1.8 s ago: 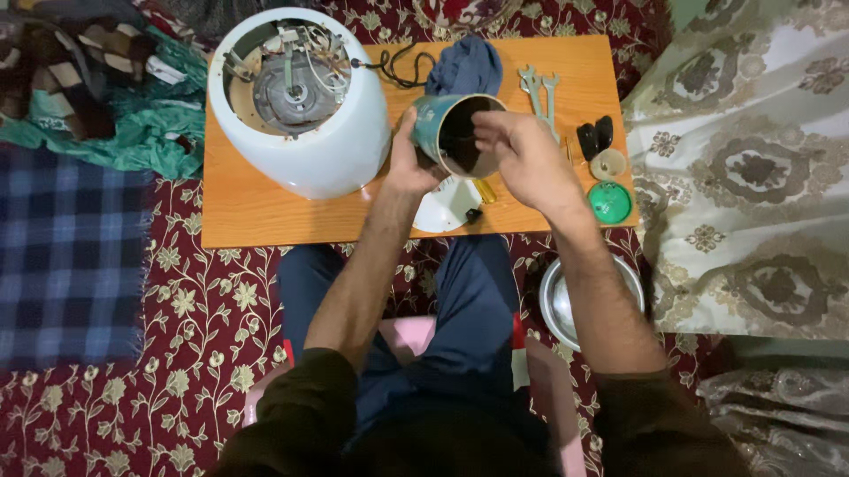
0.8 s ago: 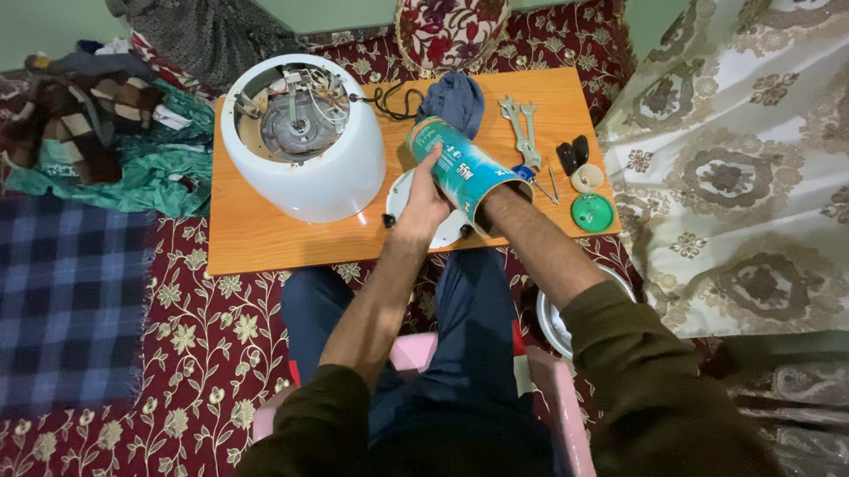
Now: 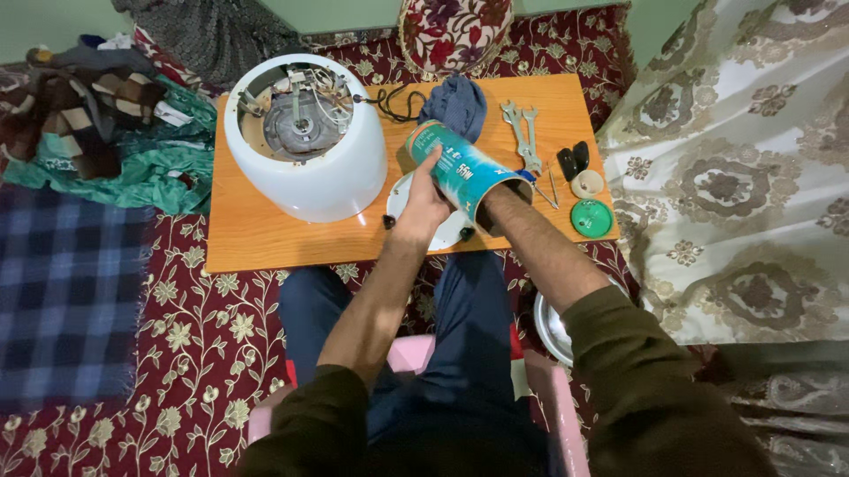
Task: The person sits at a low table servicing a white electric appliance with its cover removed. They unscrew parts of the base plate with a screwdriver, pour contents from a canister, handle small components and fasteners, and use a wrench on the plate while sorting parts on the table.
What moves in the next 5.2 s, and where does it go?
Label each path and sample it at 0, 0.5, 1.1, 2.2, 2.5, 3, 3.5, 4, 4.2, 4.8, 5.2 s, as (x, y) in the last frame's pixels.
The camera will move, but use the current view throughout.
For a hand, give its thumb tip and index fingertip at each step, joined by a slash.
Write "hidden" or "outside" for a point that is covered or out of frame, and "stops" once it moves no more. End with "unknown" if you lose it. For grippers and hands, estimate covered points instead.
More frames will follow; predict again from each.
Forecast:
teal cardboard canister: (467, 174) (453, 159) (456, 161) (467, 139) (463, 141) (453, 132) (501, 121) (532, 102) (546, 94) (582, 60) (594, 56)
bunch of steel wrenches: hidden hidden (497, 182) (542, 128) (522, 132) (513, 138) (535, 137) (529, 138) stops
left hand: (439, 144)/(456, 149) (421, 130)/(442, 134) (420, 135)/(448, 142) (444, 106)/(464, 116) (445, 112)/(462, 129) (428, 105)/(449, 113) (487, 83)/(505, 94) (497, 80)/(524, 97) (506, 81)/(536, 100) (522, 103)/(534, 109) (499, 134)/(514, 134)
right hand: (435, 173)/(438, 163) (441, 174)/(447, 161) (507, 193)/(497, 178) (552, 131)/(541, 129) (532, 138)/(531, 130) (532, 133)/(535, 138) (523, 148)/(532, 141) (576, 116)/(561, 112) (586, 84)/(593, 92) (631, 16)/(645, 18) (649, 3)/(661, 6)

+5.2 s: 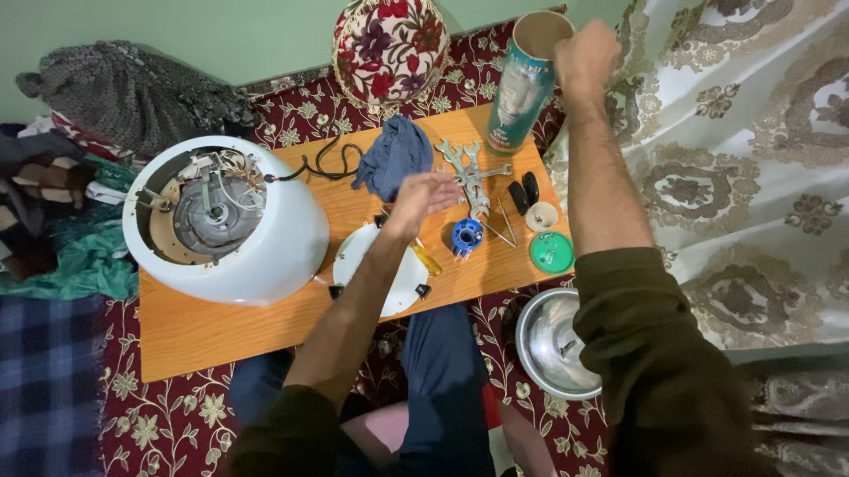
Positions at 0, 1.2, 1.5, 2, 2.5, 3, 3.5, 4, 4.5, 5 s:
teal cardboard canister: (525, 83) (459, 149) stops
round white base plate: (379, 270) (379, 270) (379, 270) (379, 264) (359, 256) (374, 239) (379, 235) (375, 246) stops
small steel wrench: hidden (391, 270) (393, 268) (388, 275) (386, 256) (411, 218) (414, 238) (417, 256) (409, 278) (408, 279)
left hand: (441, 177)/(457, 174) (380, 249)/(390, 246) (348, 269)/(349, 261) (354, 273)/(345, 261) (345, 250)/(320, 231) (352, 237)/(357, 224) (372, 253)/(362, 248) (389, 271)/(390, 261) (397, 277)/(392, 269) (397, 281)/(391, 270)
right hand: (570, 26)/(583, 26) (403, 270)/(385, 272) (395, 271)/(391, 273) (387, 273)/(383, 273) (389, 256)/(381, 259) (412, 213)/(402, 232) (399, 233)/(409, 244) (416, 247)/(411, 262) (411, 276)/(409, 279) (408, 275)/(409, 278)

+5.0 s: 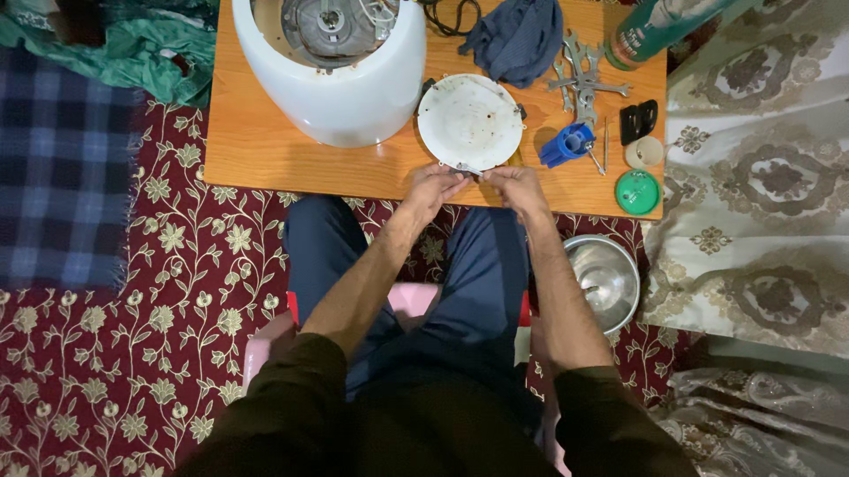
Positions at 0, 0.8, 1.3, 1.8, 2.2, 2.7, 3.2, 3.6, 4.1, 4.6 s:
round white base plate: (470, 123) (470, 122) (470, 121) (474, 117) (471, 113) (475, 103) stops
small steel wrench: (476, 174) (475, 169) (475, 171) (476, 171) (474, 169) (472, 169) (484, 161) (482, 162) (485, 159) (490, 147)
left hand: (466, 171)/(463, 159) (468, 167)/(469, 158) (465, 169)/(466, 158) (468, 172)/(468, 158) (468, 168)/(469, 154) (470, 161)/(470, 151) stops
right hand: (479, 169)/(476, 173) (489, 162)/(478, 158) (480, 165)/(476, 163) (474, 164)/(480, 165) (475, 162)/(481, 166) (474, 166)/(474, 170) (492, 157)/(489, 155) (491, 159)/(488, 159) (488, 157)/(488, 153) (485, 138)/(490, 133)

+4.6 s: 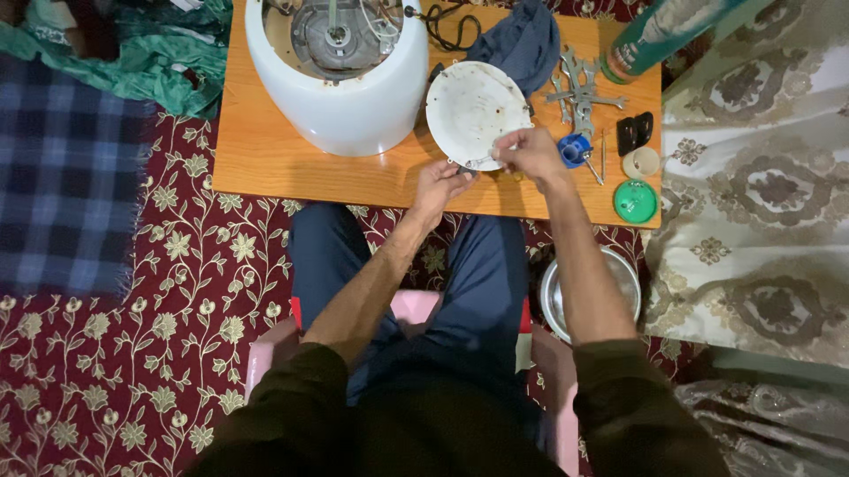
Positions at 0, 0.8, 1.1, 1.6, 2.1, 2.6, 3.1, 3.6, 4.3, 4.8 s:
round white base plate: (478, 114) (482, 124) (512, 116) (485, 109) (483, 106) (482, 107) (482, 103) (483, 106) (492, 101) (498, 105)
small steel wrench: (491, 158) (503, 172) (513, 147) (495, 168) (490, 170) (491, 167) (487, 168) (490, 166) (498, 155) (501, 154)
blue screwdriver bit holder: (573, 150) (573, 150) (585, 182) (592, 185) stops
left hand: (472, 172)/(475, 158) (479, 179)/(483, 168) (500, 179)/(503, 164) (485, 164)/(488, 149) stops
right hand: (486, 149)/(490, 144) (486, 161)/(491, 164) (500, 129)/(496, 132) (505, 171)/(505, 167) (496, 174)/(497, 170) (498, 172)/(497, 170) (494, 172)/(494, 170) (497, 172)/(497, 170) (506, 154)/(503, 151) (511, 152)/(505, 146)

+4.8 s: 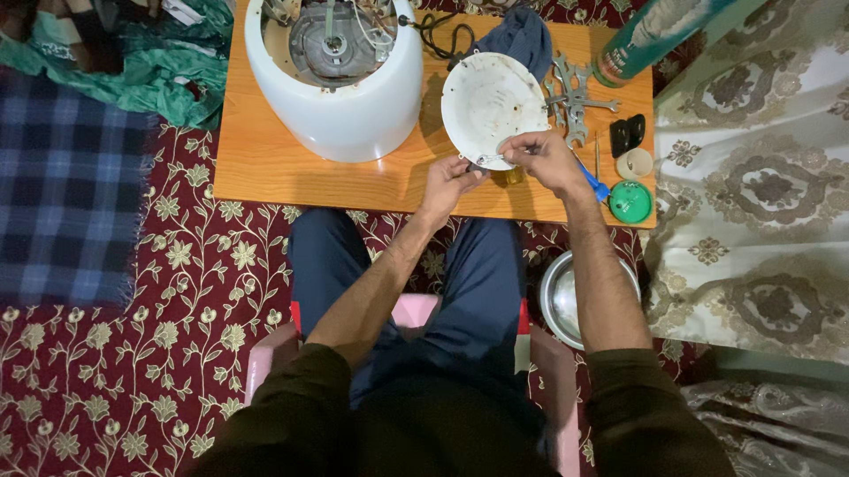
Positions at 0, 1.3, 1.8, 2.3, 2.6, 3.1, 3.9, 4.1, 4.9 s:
round white base plate: (494, 110) (489, 107) (488, 107) (479, 95) (478, 91) (478, 139) (479, 92) (476, 86) (433, 29)
small steel wrench: (497, 158) (495, 157) (494, 156) (489, 163) (493, 161) (499, 163) (523, 168) (520, 162) (496, 124)
left hand: (481, 171)/(485, 156) (475, 169)/(480, 155) (475, 168)/(479, 155) (480, 166)/(480, 149) (484, 163)/(480, 141) (481, 161)/(491, 157) (496, 166)/(499, 147) (495, 162)/(496, 142) (468, 132)/(465, 97)
right hand: (507, 156)/(501, 150) (506, 156)/(502, 152) (506, 154)/(503, 150) (500, 171)/(499, 170) (501, 168)/(501, 168) (506, 166)/(503, 164) (540, 174)/(536, 171) (536, 168)/(532, 164) (514, 132)/(508, 128)

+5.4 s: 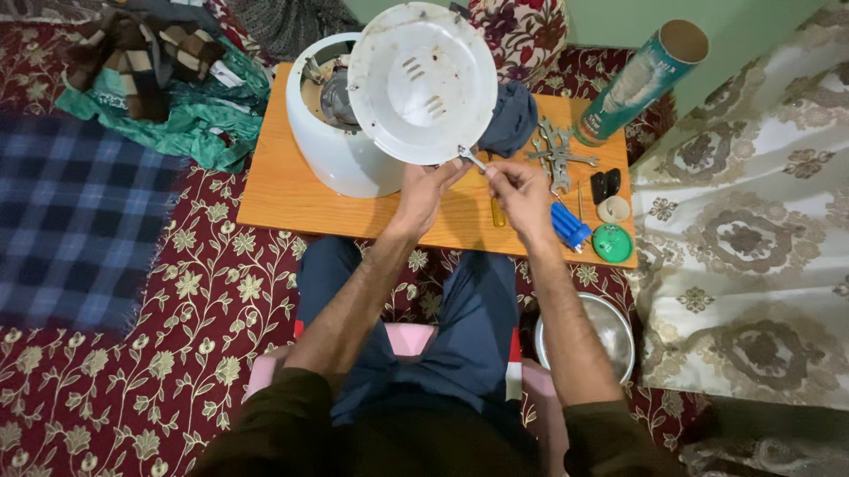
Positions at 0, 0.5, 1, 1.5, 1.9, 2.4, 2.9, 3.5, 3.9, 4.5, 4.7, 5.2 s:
round white base plate: (422, 83) (412, 77) (418, 74) (426, 75) (447, 82) (418, 81) (409, 78) (428, 76) (411, 79) (439, 84) (421, 83) (406, 77)
small steel wrench: (478, 162) (467, 160) (468, 158) (479, 157) (498, 149) (480, 155) (468, 158) (513, 135) (472, 154) (492, 150) (485, 147) (466, 152)
right hand: (489, 170)/(484, 171) (475, 173)/(465, 176) (476, 173)/(466, 176) (491, 168)/(486, 168) (512, 142)/(519, 138) (498, 166)/(492, 159) (479, 176)/(465, 184) (532, 148)/(520, 157) (486, 170)/(472, 178) (508, 148)/(510, 154) (505, 154)/(498, 163) (480, 168)/(468, 180)

